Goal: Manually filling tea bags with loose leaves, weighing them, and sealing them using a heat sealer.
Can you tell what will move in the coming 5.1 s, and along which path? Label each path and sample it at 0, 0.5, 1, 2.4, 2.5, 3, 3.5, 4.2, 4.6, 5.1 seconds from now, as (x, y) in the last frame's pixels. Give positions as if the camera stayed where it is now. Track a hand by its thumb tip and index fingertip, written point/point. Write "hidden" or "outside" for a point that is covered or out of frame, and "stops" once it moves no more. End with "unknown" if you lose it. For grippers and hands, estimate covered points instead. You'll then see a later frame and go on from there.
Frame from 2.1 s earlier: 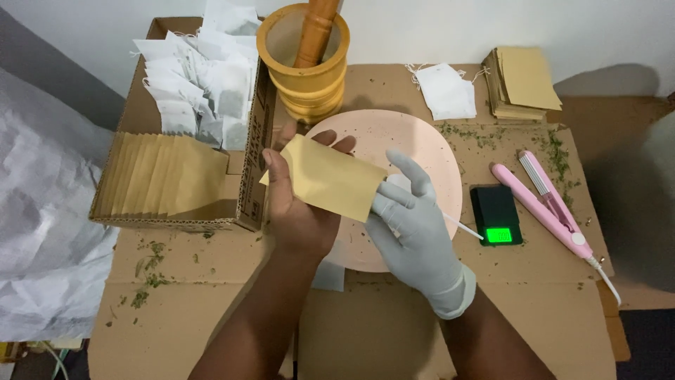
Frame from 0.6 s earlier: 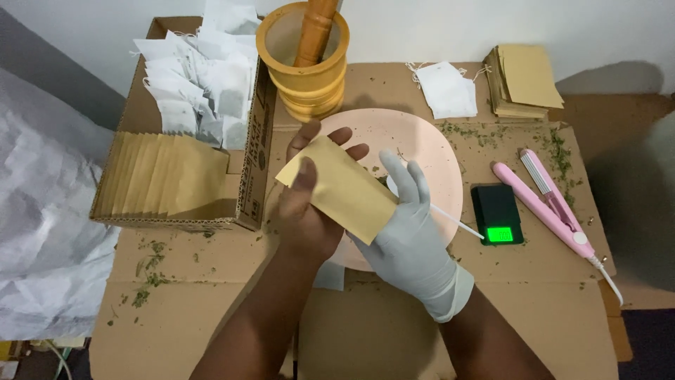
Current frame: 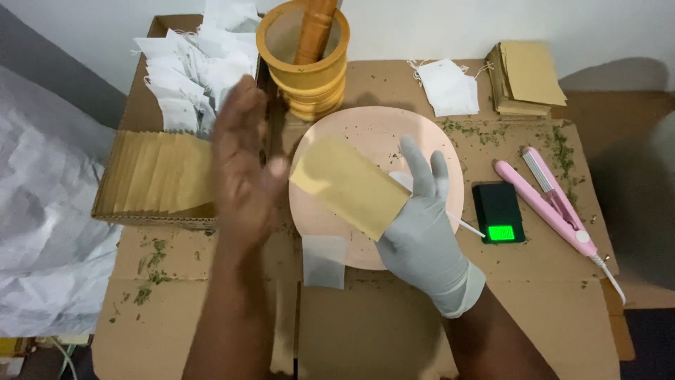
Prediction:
brown kraft paper pouch: (349, 187) (352, 219) (336, 218) (307, 210) (314, 210) (319, 208) (324, 208) (324, 208) (327, 209) (330, 212)
filled white tea bag: (324, 262) (324, 262) (324, 262) (360, 227) (383, 208) (362, 203) (353, 199) (352, 204) (344, 210) (334, 216)
left hand: (285, 159)/(248, 88) (339, 256)/(376, 180) (320, 242)/(356, 189) (318, 230)/(302, 171) (325, 225)/(307, 171) (326, 219)/(311, 169) (332, 224)/(313, 169) (330, 225)/(315, 165) (331, 226)/(317, 167) (332, 232)/(324, 171)
right hand: (376, 207)/(351, 184) (395, 226)/(398, 230) (389, 221)/(376, 245) (402, 213)/(395, 203) (423, 197)/(423, 188) (402, 189)/(404, 184) (391, 186)/(395, 187) (389, 191)/(392, 188) (366, 202)/(368, 202) (355, 213)/(362, 198)

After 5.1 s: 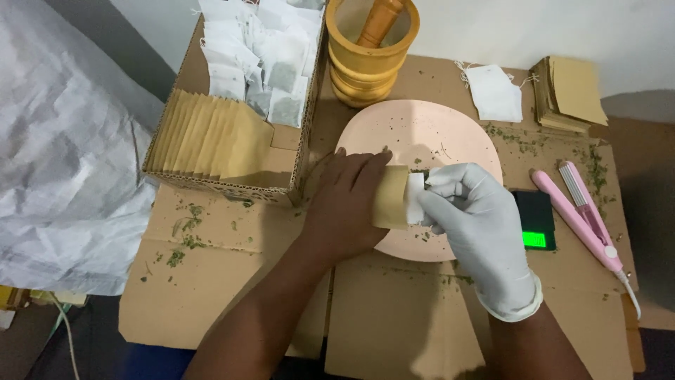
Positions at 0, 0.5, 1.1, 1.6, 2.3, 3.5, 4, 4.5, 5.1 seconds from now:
brown kraft paper pouch: (387, 196) (391, 211) (392, 235) (389, 236) (387, 236) (389, 238) (390, 235) (391, 234) (385, 203)
filled white tea bag: (415, 197) (417, 211) hidden hidden hidden hidden hidden hidden hidden
left hand: (385, 216)/(389, 154) (398, 233)/(404, 171) (406, 261)/(426, 194) (406, 262)/(418, 201) (403, 254)/(421, 207) (394, 261)/(425, 198) (403, 264)/(424, 198) (393, 266)/(422, 194) (395, 243)/(393, 152)
right hand: (420, 198)/(429, 185) (446, 206)/(413, 205) (437, 224)/(445, 251) (449, 222)/(428, 241) (450, 231)/(427, 243) (413, 229)/(416, 215) (414, 257)/(405, 242) (443, 241)/(419, 222) (429, 247)/(436, 182)

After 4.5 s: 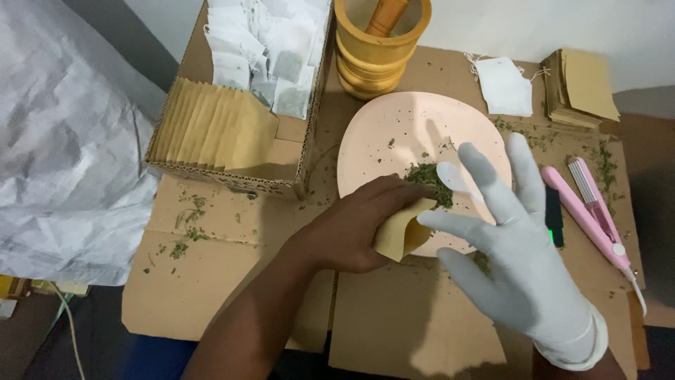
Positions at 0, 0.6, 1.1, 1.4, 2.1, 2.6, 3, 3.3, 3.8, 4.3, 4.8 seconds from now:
brown kraft paper pouch: (397, 230) (391, 198) (402, 195) (406, 199) (400, 197) (403, 200) (422, 215) (431, 229) (438, 239) (438, 244) (438, 245)
pink heat sealer: (587, 212) (587, 212) (587, 212) (587, 212) (596, 212) (595, 208) (646, 200) (514, 234) (486, 240) stops
left hand: (399, 263)/(429, 189) (400, 239)/(399, 147) (408, 210)/(405, 159) (393, 195)/(391, 193) (390, 186)/(393, 173) (396, 189)/(397, 181) (410, 203)/(386, 217) (422, 218)/(398, 228) (432, 228)/(424, 235) stops
right hand: (451, 237)/(427, 218) (436, 243)/(444, 177) (450, 202)/(447, 169) (440, 201)/(450, 166) (602, 208)/(609, 190) (577, 221)/(600, 186) (629, 206)/(638, 219) (495, 259)/(494, 202) (478, 263)/(479, 222) stops

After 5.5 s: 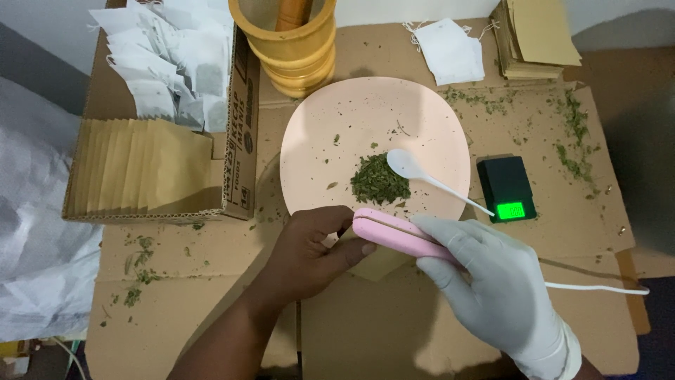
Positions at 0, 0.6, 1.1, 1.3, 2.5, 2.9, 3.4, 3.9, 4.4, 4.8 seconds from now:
brown kraft paper pouch: (380, 251) (382, 252) (384, 251) (385, 251) (384, 242) (374, 216) (365, 169) (366, 176) (366, 182) (367, 183)
pink heat sealer: (425, 242) (427, 241) (429, 241) (430, 241) (432, 234) (427, 211) (415, 151) (415, 161) stops
left hand: (373, 241)/(365, 246) (373, 246)/(367, 245) (373, 248)/(349, 251) (374, 248)/(365, 248) (373, 245)/(363, 244) (357, 225)/(349, 224) (345, 152)/(347, 147) (347, 166)/(350, 159) stops
right hand: (424, 253)/(421, 221) (429, 255)/(423, 223) (428, 251)/(424, 223) (430, 253)/(425, 224) (434, 244)/(428, 217) (425, 225)/(417, 188) (404, 160)/(399, 134) (408, 169)/(398, 138) stops

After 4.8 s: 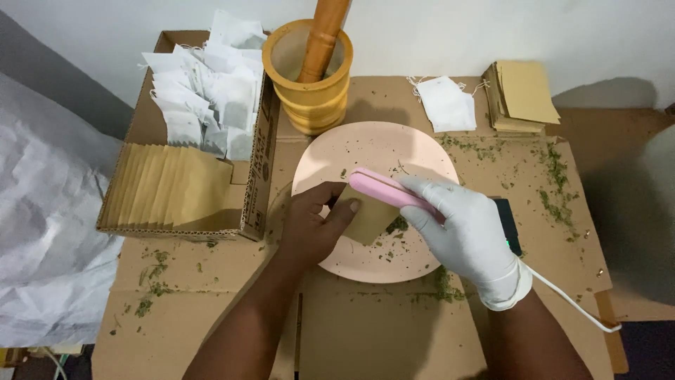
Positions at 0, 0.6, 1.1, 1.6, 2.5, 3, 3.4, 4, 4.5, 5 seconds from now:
pink heat sealer: (412, 201) (412, 200) (412, 201) (412, 202) (412, 203) (412, 204) (413, 204) (432, 186) (550, 162) (539, 171)
right hand: (407, 205)/(399, 176) (405, 208)/(399, 179) (405, 207)/(398, 180) (406, 208)/(398, 180) (406, 208)/(399, 177) (407, 209)/(399, 178) (407, 210)/(401, 179) (428, 205)/(429, 186) (542, 170)/(547, 164) (529, 176)/(537, 170)

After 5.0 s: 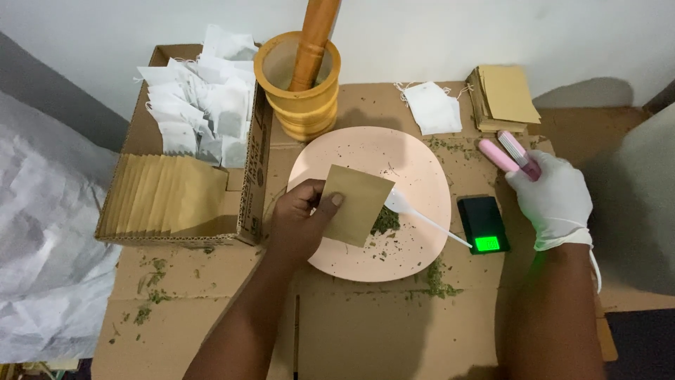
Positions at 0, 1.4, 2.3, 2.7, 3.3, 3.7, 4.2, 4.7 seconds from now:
brown kraft paper pouch: (354, 205) (367, 212) (181, 180) (187, 194) (194, 192) hidden hidden hidden
left hand: (338, 197)/(338, 198) (337, 205)/(334, 173) (141, 199)/(137, 200) (164, 215)/(154, 230) (190, 215)/(185, 195) (215, 196)/(204, 175) (214, 201)/(220, 170) (204, 212)/(211, 187)
right hand: (513, 174)/(521, 168) (394, 209)/(387, 174) (388, 198)/(385, 163) (386, 200)/(378, 172) (386, 199)/(379, 172) (387, 197)/(381, 171) (392, 197)/(384, 170) (395, 196)/(387, 170)

